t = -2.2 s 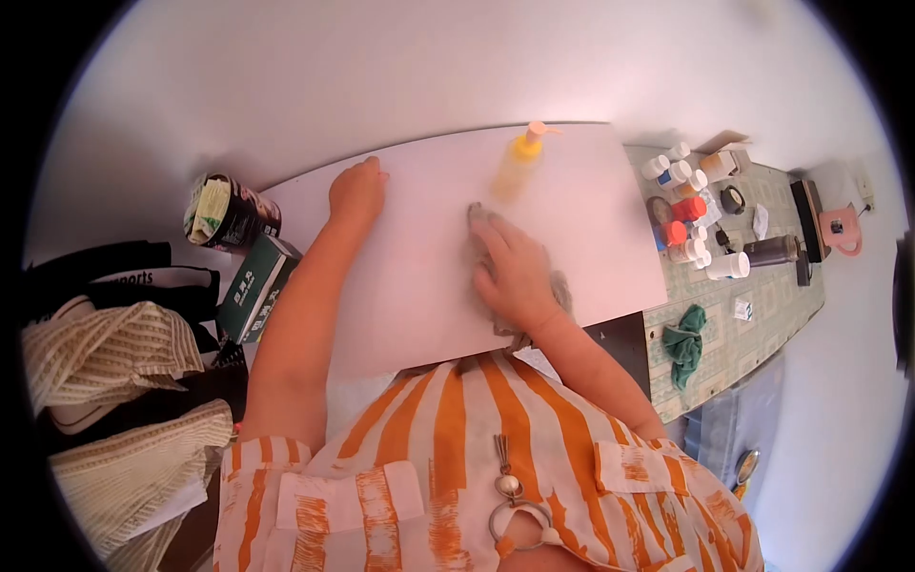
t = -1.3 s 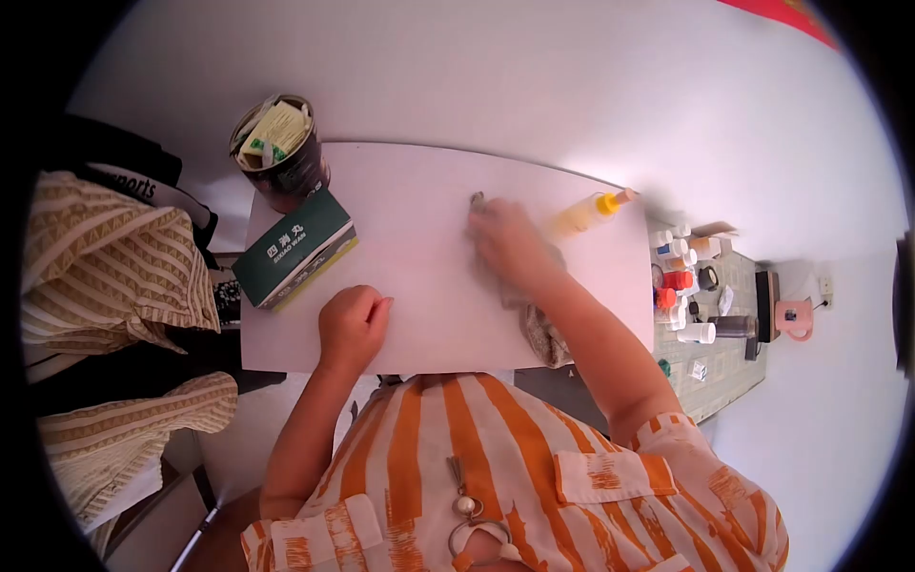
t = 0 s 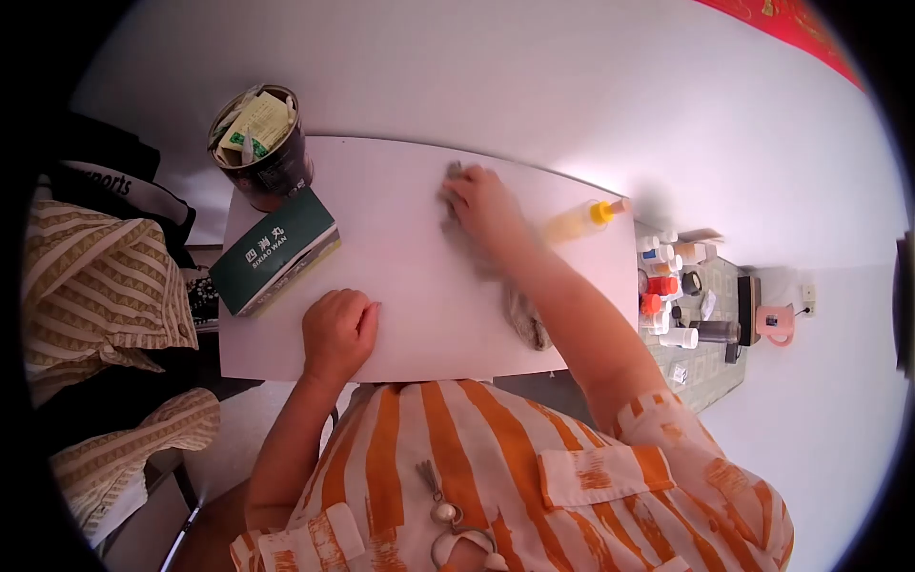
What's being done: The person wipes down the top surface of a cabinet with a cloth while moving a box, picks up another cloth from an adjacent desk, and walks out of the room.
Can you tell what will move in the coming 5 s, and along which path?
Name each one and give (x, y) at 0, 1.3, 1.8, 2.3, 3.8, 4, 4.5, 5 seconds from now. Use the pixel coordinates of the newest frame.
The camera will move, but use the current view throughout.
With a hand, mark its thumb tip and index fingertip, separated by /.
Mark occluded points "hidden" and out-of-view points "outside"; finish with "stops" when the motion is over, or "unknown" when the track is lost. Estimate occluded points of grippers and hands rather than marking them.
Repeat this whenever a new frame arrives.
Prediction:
grey-beige cleaning cloth: (497, 257) (551, 312) (551, 312) (552, 313) hidden (550, 313) stops
left hand: (375, 306)/(363, 317) (442, 175)/(428, 176) (452, 186)/(438, 186) (433, 172)/(421, 172) (432, 183)/(417, 185) (430, 181)/(417, 182) (428, 177)/(415, 178) (450, 184)/(436, 186)
right hand: (458, 199)/(452, 196) (500, 306)/(500, 278) unknown

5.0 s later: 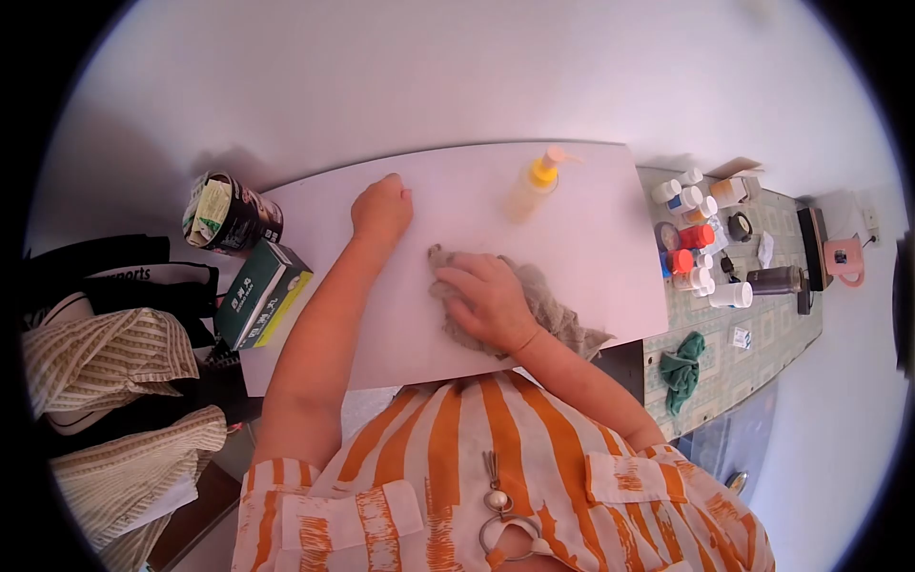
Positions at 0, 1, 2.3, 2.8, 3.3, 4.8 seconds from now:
left hand: (402, 189)/(391, 195) (412, 188)/(400, 194) (417, 192)/(406, 196) (397, 185)/(385, 189) (409, 193)/(396, 198) (383, 175)/(374, 183)

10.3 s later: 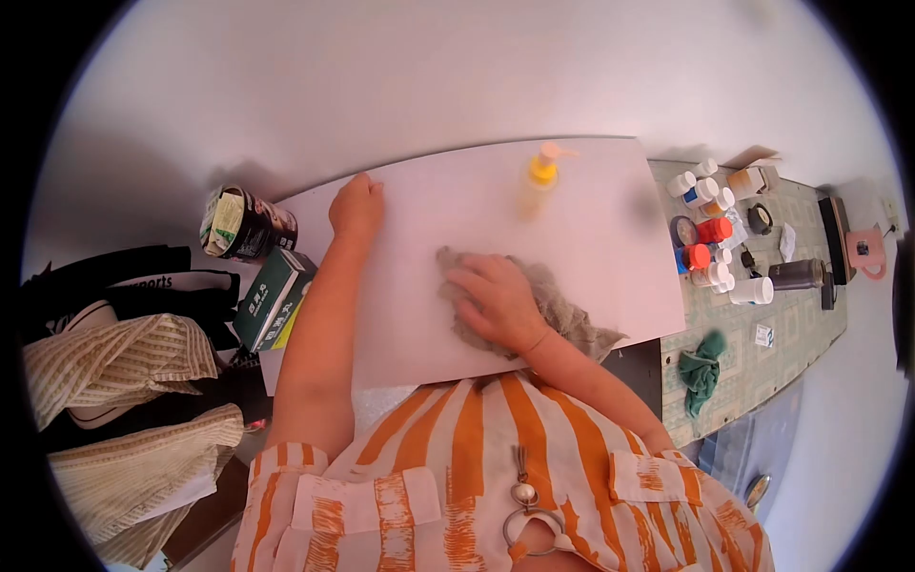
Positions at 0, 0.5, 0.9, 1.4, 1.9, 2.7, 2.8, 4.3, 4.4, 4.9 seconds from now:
left hand: (387, 186)/(380, 191) (413, 197)/(402, 203) (424, 197)/(414, 201) (423, 185)/(412, 188) (388, 204)/(378, 211) (353, 218)/(344, 226) (350, 217)/(341, 225) (361, 215)/(352, 221) (359, 212)/(350, 219) (367, 206)/(357, 212)

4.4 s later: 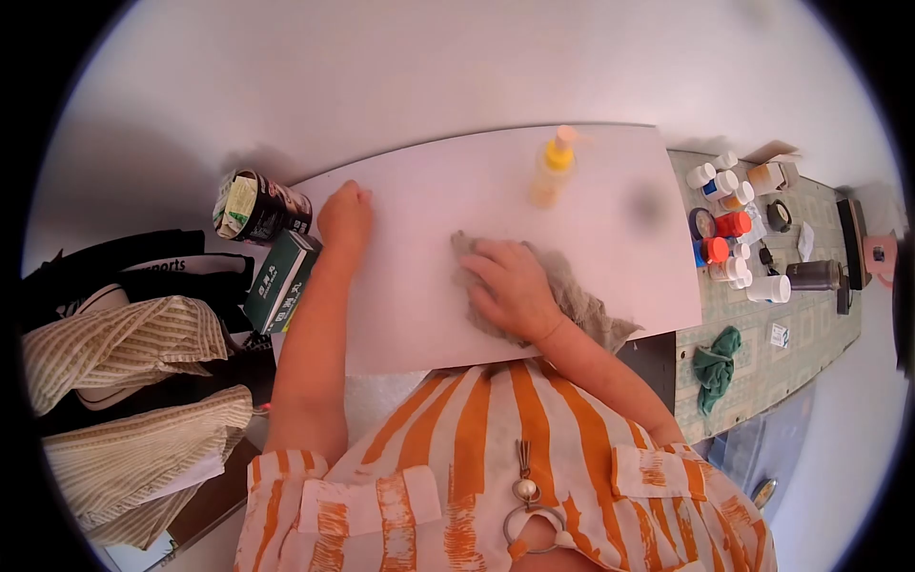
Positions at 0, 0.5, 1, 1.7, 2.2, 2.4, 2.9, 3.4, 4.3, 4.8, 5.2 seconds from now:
left hand: (374, 195)/(365, 202) (383, 189)/(372, 195) (382, 184)/(371, 191) (379, 178)/(369, 185) (384, 178)/(374, 185) (380, 176)/(369, 182) (384, 169)/(373, 176) (394, 165)/(383, 171) (390, 168)/(381, 176) (384, 160)/(372, 167) (383, 164)/(373, 170)

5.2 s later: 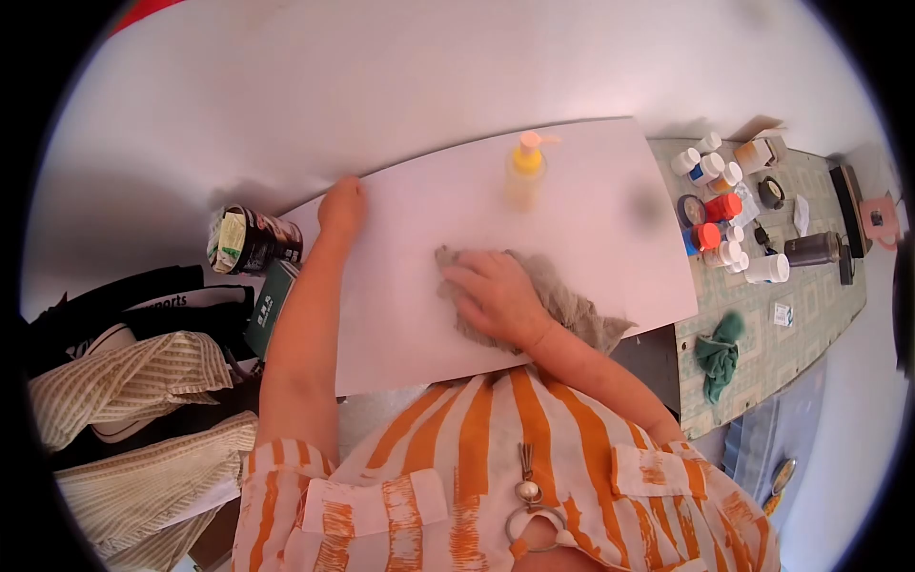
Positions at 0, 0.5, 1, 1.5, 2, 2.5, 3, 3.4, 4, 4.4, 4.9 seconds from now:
grey-beige cleaning cloth: (533, 299) (533, 299) (532, 299) (532, 299) (533, 299) (532, 299) (534, 298) (531, 300) (530, 297) (532, 300) (495, 278)
left hand: (365, 187)/(356, 193) (373, 196)/(362, 203) (391, 200)/(380, 207) (401, 208)/(389, 213) (390, 190)/(381, 197) (407, 205)/(396, 208) (388, 195)/(378, 201) (384, 197)/(375, 204) (391, 186)/(382, 192) (392, 185)/(381, 191) (370, 232)/(368, 260)
right hand: (468, 298)/(454, 274) (470, 298)/(456, 275) (469, 298)/(455, 275) (469, 298)/(456, 276) (470, 299)/(456, 276) (469, 298)/(455, 273) (469, 298)/(456, 275) (468, 299)/(454, 277) (468, 298)/(455, 273) (470, 298)/(455, 275) (464, 243)/(457, 222)

